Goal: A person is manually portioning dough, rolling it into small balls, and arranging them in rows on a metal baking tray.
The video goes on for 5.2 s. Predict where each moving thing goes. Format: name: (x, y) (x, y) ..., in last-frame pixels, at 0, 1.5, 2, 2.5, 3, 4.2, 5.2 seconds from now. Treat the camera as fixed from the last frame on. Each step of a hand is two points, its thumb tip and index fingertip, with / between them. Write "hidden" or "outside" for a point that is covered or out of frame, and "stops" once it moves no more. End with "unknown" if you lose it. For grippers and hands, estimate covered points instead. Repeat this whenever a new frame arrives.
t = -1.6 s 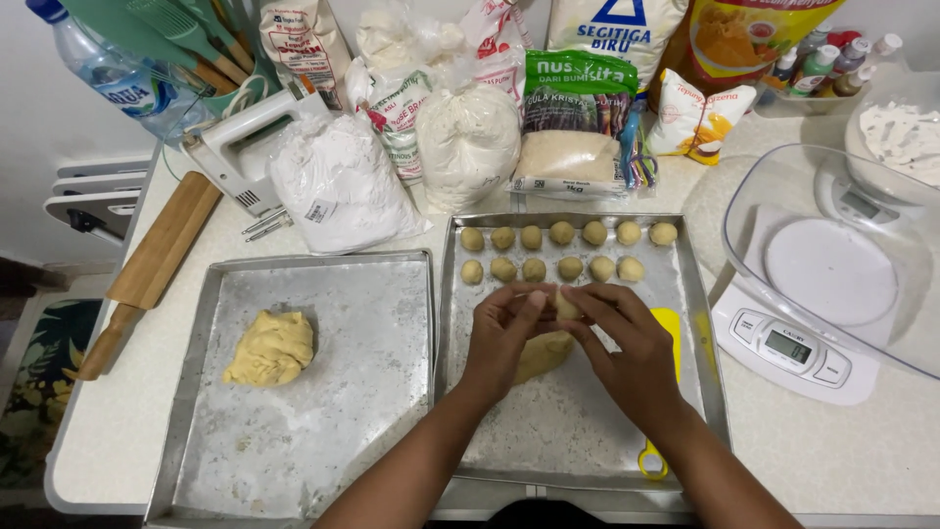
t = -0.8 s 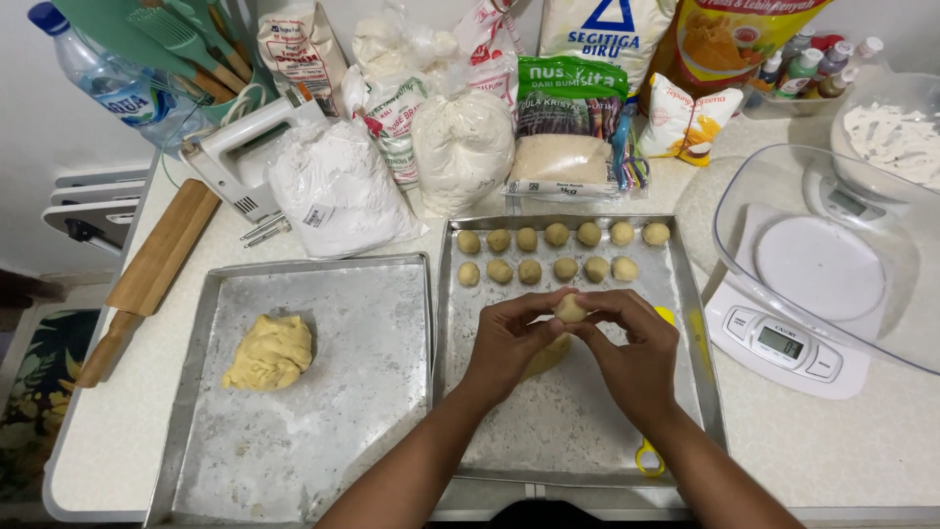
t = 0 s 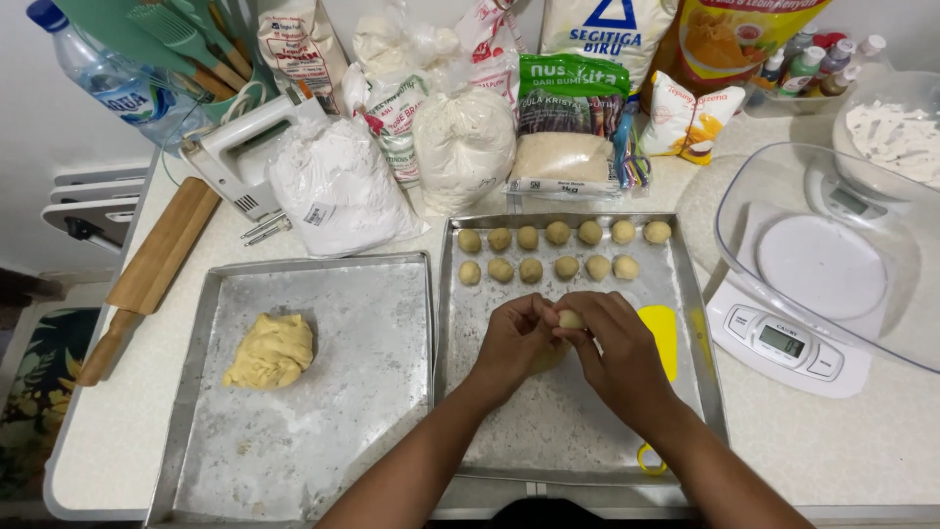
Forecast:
log of dough: (542, 356) (546, 352) (547, 358) (591, 415) (656, 400) (528, 369) (519, 367)
small dough ball: (570, 320) (660, 270) stops
left hand: (560, 305)/(560, 327) (570, 353)/(563, 335) (577, 388)/(546, 324) (648, 416)/(610, 425) (682, 425)/(667, 425) (529, 387)/(514, 373) (587, 355)/(575, 344)
right hand: (562, 327)/(556, 306) (584, 351)/(579, 328) (561, 352)/(552, 340) (598, 321)/(577, 349) (777, 263)/(745, 354) (567, 344)/(565, 339) (633, 336)/(642, 295)

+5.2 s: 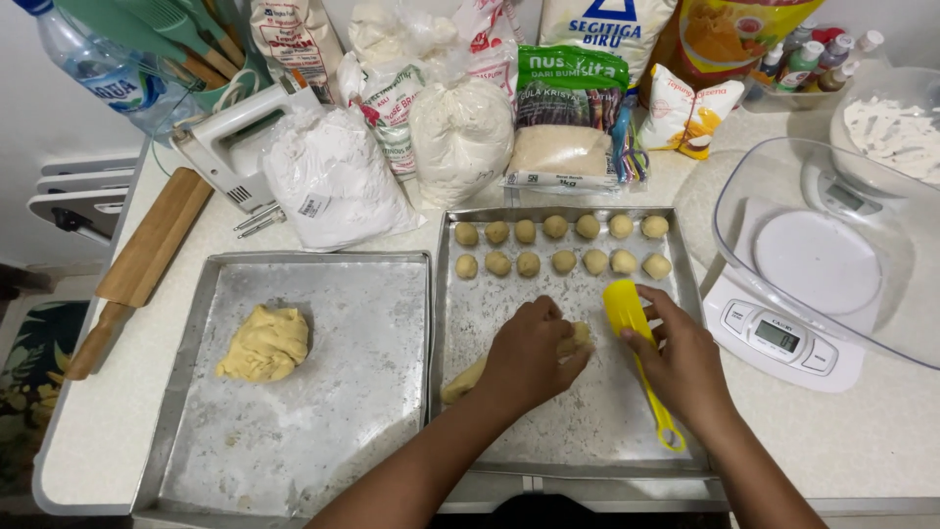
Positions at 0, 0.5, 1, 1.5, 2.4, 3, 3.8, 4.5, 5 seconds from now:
yellow plastic spatula: (642, 361) (637, 369) (622, 361) (601, 361) (584, 349) (639, 362) (635, 374) stops
left hand: (583, 351)/(572, 340) (564, 337)/(566, 337) (562, 337)/(558, 343) (563, 332)/(553, 343) (559, 330)/(556, 336) (557, 337)/(553, 330) (557, 336)/(549, 318) (563, 334)/(558, 312) (538, 350)/(548, 330)
right hand: (629, 332)/(639, 291) (620, 331)/(614, 302) (602, 332)/(596, 310) (590, 338)/(587, 331) (566, 317)/(560, 310) (636, 309)/(639, 300) (611, 348)/(608, 329) (693, 267)/(705, 241) (599, 330)/(593, 315)

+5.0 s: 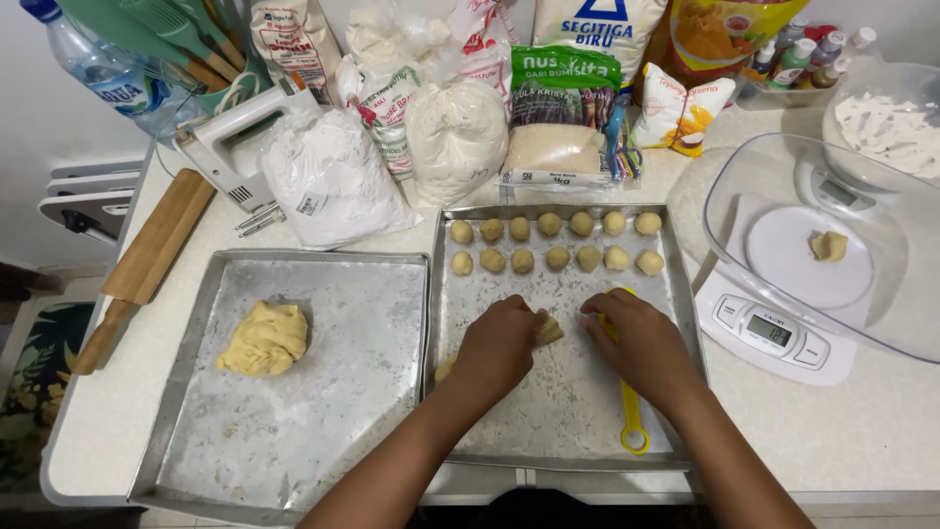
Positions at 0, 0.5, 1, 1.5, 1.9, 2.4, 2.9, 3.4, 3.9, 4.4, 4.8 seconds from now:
yellow plastic spatula: (627, 367) (627, 367) (627, 367) (623, 362) (617, 351) (586, 359) (572, 351) (590, 358) (636, 358) (631, 364) (631, 364)
log of dough: (499, 354) (499, 353) (500, 350) (500, 348) (499, 350) (494, 345) (493, 341) stops
tiny dough scrap: hidden hidden hidden hidden hidden hidden hidden hidden (580, 323) (609, 298) (831, 243)
left hand: (530, 343)/(540, 324) (532, 332)/(538, 323) (545, 348)/(554, 311) (546, 337)/(544, 320) (547, 349)/(544, 325) (540, 327)/(533, 321) (540, 325)/(531, 327) (525, 307)/(516, 309) (528, 314)/(520, 312) stops
right hand: (589, 322)/(583, 308) (588, 321)/(583, 308) (611, 329)/(626, 304) (607, 330)/(634, 277) (604, 308)/(606, 280) (570, 314)/(569, 313) (550, 316)/(550, 321) (565, 326)/(560, 333) (631, 316)/(641, 284) (614, 303)/(604, 279) (828, 244)/(839, 233)

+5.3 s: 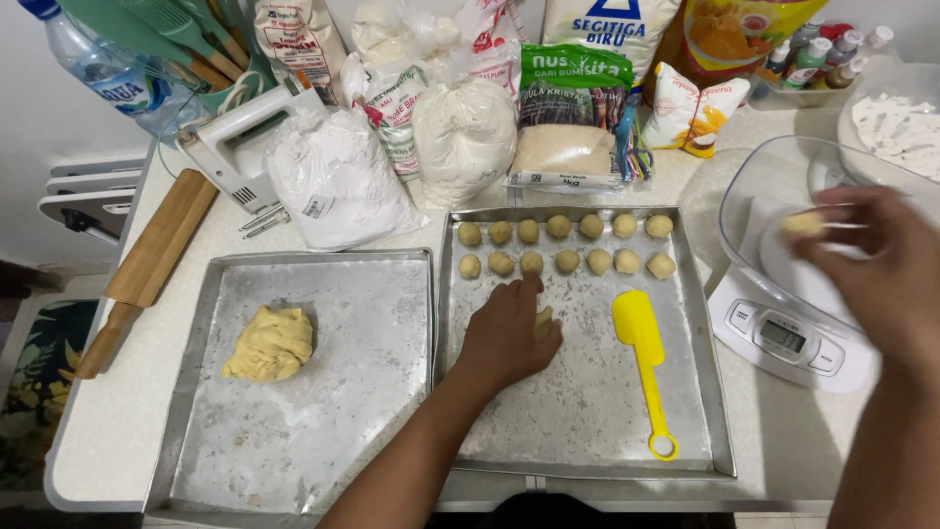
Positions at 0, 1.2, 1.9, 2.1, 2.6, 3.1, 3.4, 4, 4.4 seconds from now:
small dough ball: (802, 225) (573, 311) (575, 316) (572, 314) (583, 310) (570, 310) (581, 320) (588, 305) (845, 241)
left hand: (559, 327)/(540, 290) (575, 311)/(572, 301) (575, 316)/(577, 284) (568, 308)/(563, 303) (571, 298)/(566, 314) (559, 299)/(551, 282) (575, 314)/(575, 304) (569, 305)/(563, 280) (544, 292)/(552, 282)
right hand: (788, 242)/(818, 201) (579, 304)/(570, 291) (594, 309)/(590, 273) (585, 303)/(588, 285) (581, 311)/(573, 292) (580, 306)/(576, 293) (582, 309)/(583, 298) (579, 311)/(585, 285) (837, 246)/(832, 229)

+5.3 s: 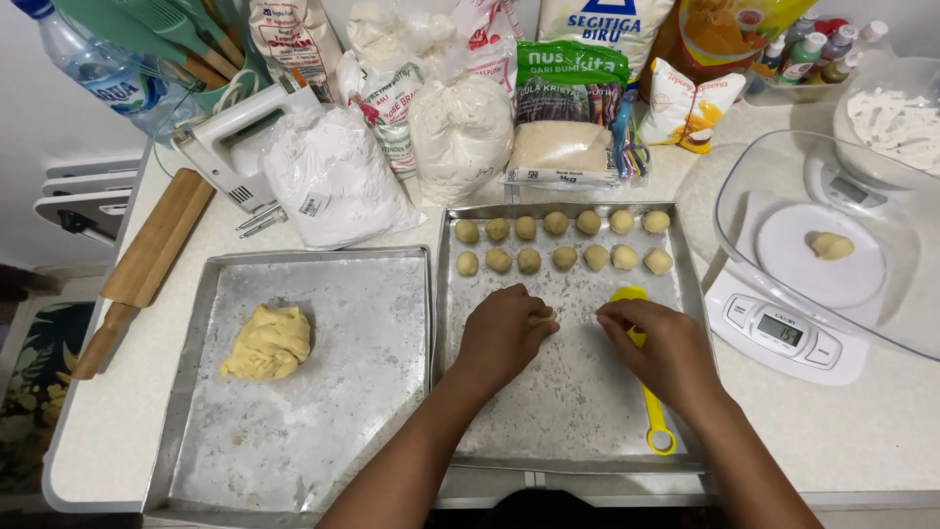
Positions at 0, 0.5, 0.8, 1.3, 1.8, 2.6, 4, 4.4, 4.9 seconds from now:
small dough ball: (831, 245) (831, 245) (768, 240) (671, 233) (550, 297) (561, 296) (473, 259) (470, 298) (469, 294)
left hand: (548, 328)/(546, 318) (548, 319)/(548, 315) (555, 326)/(547, 304) (571, 304)/(573, 292) (548, 284)/(550, 280) (553, 288)/(556, 283) (473, 262)/(472, 236) (470, 301)/(471, 291) (466, 293)/(461, 276)
right hand: (608, 324)/(598, 309) (622, 311)/(615, 301) (815, 237)/(835, 199) (675, 246)/(684, 198) (553, 316)/(557, 281) (555, 315)/(566, 287) (592, 284)/(592, 252) (601, 282)/(595, 258) (589, 290)/(577, 273)

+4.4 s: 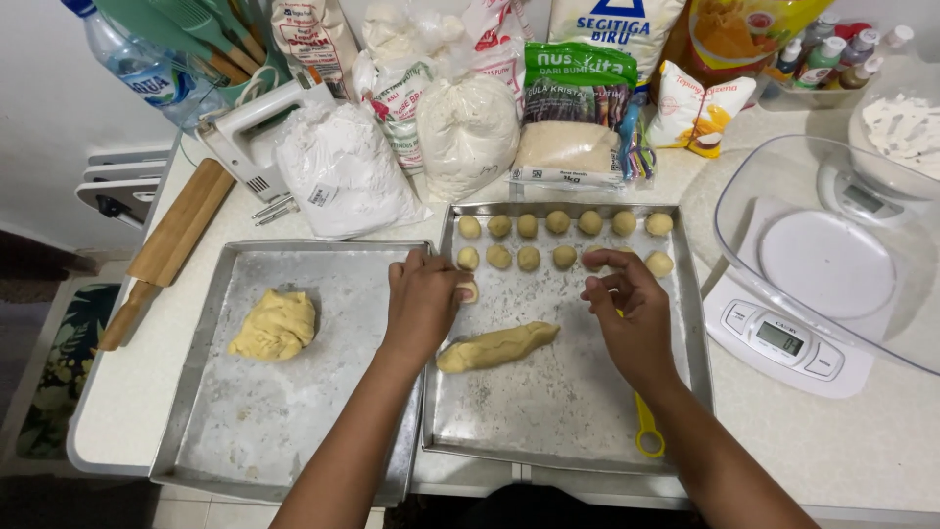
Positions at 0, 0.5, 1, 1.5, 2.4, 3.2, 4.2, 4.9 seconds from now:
yellow plastic spatula: (637, 370) (637, 370) (637, 370) (635, 366) (594, 374) (569, 359) (621, 366) (621, 367)
small dough piece: hidden hidden hidden hidden hidden hidden (537, 318) (553, 302)
left hand: (467, 295)/(469, 285) (464, 286)/(461, 270) (447, 250)/(465, 234) (459, 262)/(463, 259) (536, 333)/(531, 329) (525, 333)/(524, 335) (522, 331)/(521, 322) (523, 328)/(518, 324)
right hand: (592, 280)/(588, 256) (581, 287)/(570, 270) (625, 316)/(632, 308) (626, 325)/(644, 303) (563, 317)/(562, 324) (537, 324)/(535, 327) (609, 318)/(622, 281) (597, 328)/(601, 315)

